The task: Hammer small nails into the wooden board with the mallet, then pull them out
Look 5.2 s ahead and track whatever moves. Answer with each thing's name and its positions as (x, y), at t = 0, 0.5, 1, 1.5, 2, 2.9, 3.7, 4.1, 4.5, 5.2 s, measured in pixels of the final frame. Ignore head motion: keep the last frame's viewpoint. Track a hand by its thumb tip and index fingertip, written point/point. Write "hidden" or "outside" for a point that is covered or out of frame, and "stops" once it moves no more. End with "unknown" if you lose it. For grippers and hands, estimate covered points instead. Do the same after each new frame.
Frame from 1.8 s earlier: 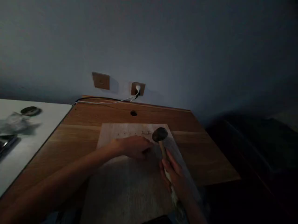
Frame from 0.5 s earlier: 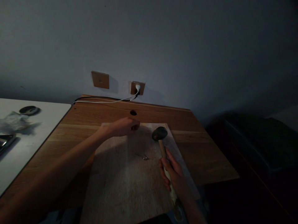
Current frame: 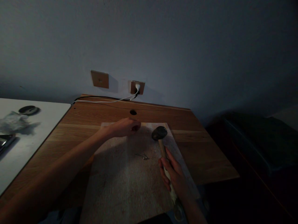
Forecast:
rubber mallet with pale handle: (166, 162) (165, 162) (164, 163) (149, 157) (156, 157) (163, 163) stops
small metal nail: (138, 155) (138, 155) (138, 155) (138, 155) (138, 155) hidden (121, 127) (123, 130) (126, 128) (131, 128)
left hand: (132, 131)/(135, 132) (133, 133)/(136, 131) (135, 133)/(136, 132) (135, 137)/(138, 125) (134, 133)/(137, 131) (132, 157)/(134, 153) (118, 132)/(125, 131) (121, 134)/(124, 132) (122, 132)/(124, 132) (127, 132)/(131, 133)
right hand: (161, 156)/(160, 146) (161, 156)/(161, 147) (159, 157)/(159, 146) (144, 150)/(143, 138) (150, 149)/(150, 137) (158, 158)/(160, 147) stops

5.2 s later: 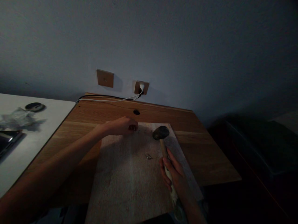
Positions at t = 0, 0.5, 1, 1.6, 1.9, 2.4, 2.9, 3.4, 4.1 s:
rubber mallet with pale handle: (167, 163) (163, 159) (153, 154) (153, 154) (149, 156) (150, 155) (153, 155) (162, 157) (174, 158)
left hand: (131, 131)/(135, 132) (134, 132)/(134, 131) (133, 134)/(135, 131) (134, 133)/(134, 131) (133, 136)/(136, 126) (132, 136)/(136, 127) (133, 133)/(134, 131) (136, 139)/(140, 128) (146, 160)/(147, 156)
right hand: (162, 157)/(162, 147) (158, 153)/(157, 141) (147, 148)/(147, 133) (147, 147)/(147, 134) (142, 149)/(142, 137) (144, 147)/(142, 135) (147, 147)/(146, 134) (157, 149)/(156, 138) (170, 151)/(167, 142)

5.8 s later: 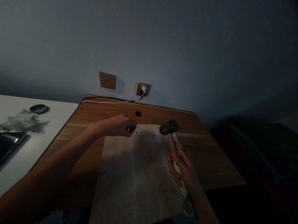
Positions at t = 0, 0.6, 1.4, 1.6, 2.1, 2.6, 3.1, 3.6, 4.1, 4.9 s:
rubber mallet with pale handle: (176, 160) (177, 161) (177, 161) (174, 162) (162, 161) (154, 159) (152, 158) (152, 158) (147, 159) (148, 157)
right hand: (171, 152)/(168, 144) (173, 153)/(169, 143) (173, 154)/(170, 143) (169, 155)/(167, 142) (158, 154)/(155, 140) (149, 152)/(147, 138) (147, 152)/(145, 139) (147, 152)/(145, 139) (141, 153)/(138, 140) (141, 150)/(140, 138)

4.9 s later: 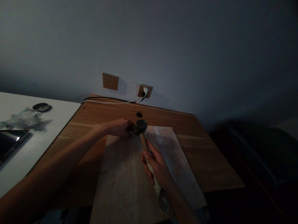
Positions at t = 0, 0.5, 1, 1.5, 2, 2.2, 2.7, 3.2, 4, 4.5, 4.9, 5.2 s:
rubber mallet with pale handle: (149, 158) (145, 159) (170, 161) (172, 166) (173, 165) (174, 166) (176, 167) (186, 167) (143, 158) (145, 160) (143, 158) (142, 158)
small metal nail: (153, 160) (153, 160) (153, 160) (155, 163) (128, 128) (124, 131) (126, 131) (126, 131) (125, 132) (125, 132) (124, 132) hidden
left hand: (129, 137)/(131, 133) (127, 137)/(134, 130) (130, 133)/(130, 134) (157, 170)/(156, 175) (130, 129)/(129, 131) (124, 132)/(124, 133) (125, 133)/(125, 133) (125, 133)/(126, 133) (124, 138)/(127, 128) (125, 134)/(125, 135) (125, 134)/(125, 133) (125, 137)/(126, 131)
right hand: (142, 151)/(141, 138) (140, 153)/(139, 139) (167, 152)/(165, 143) (168, 157)/(169, 148) (169, 157)/(168, 149) (169, 157)/(168, 148) (172, 158)/(171, 148) (184, 156)/(180, 151) (139, 149)/(137, 137) (140, 149)/(138, 137) (138, 149)/(136, 137) (136, 150)/(134, 138)

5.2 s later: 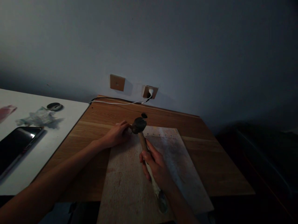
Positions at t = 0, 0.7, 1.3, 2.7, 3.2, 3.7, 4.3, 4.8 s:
rubber mallet with pale handle: (147, 158) (144, 160) (177, 184) (219, 159) stops
pale wooden board: (151, 172) (151, 172) (151, 172) (151, 172) (151, 172) (164, 169) (206, 158) (213, 160)
left hand: (131, 136)/(131, 131) (130, 139)/(131, 128) (131, 135)/(133, 131) (131, 135)/(132, 132) (132, 134)/(133, 131) (144, 138)/(145, 127) (170, 128)/(173, 121) (158, 122)/(157, 124)
right hand: (142, 150)/(140, 137) (138, 152)/(135, 140) (172, 176)/(166, 178) (171, 164)/(164, 156) (173, 162)/(171, 144) (202, 176)/(204, 164) (250, 177)/(251, 173) (197, 191)/(191, 186)

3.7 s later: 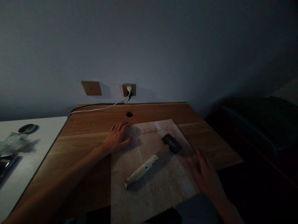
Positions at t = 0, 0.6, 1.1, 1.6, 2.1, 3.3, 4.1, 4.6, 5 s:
pale wooden board: (151, 163) (192, 141) (196, 143) (196, 143) (196, 143) (186, 146) (135, 163) (136, 165) (136, 165)
left hand: (131, 137)/(131, 126) (157, 121)/(158, 113) (143, 118)/(143, 120) (133, 123)/(128, 130) (131, 131)/(128, 137) (155, 127)/(156, 125) (116, 130)/(116, 129) (110, 135)/(114, 131) (116, 134)/(120, 133)
right hand: (190, 159)/(193, 148) (236, 148)/(237, 144) (187, 175)/(181, 172) (127, 138)/(126, 140) (130, 137)/(127, 138) (228, 152)/(224, 148) (173, 141)/(171, 143) (151, 126)/(153, 130) (147, 127)/(145, 130)

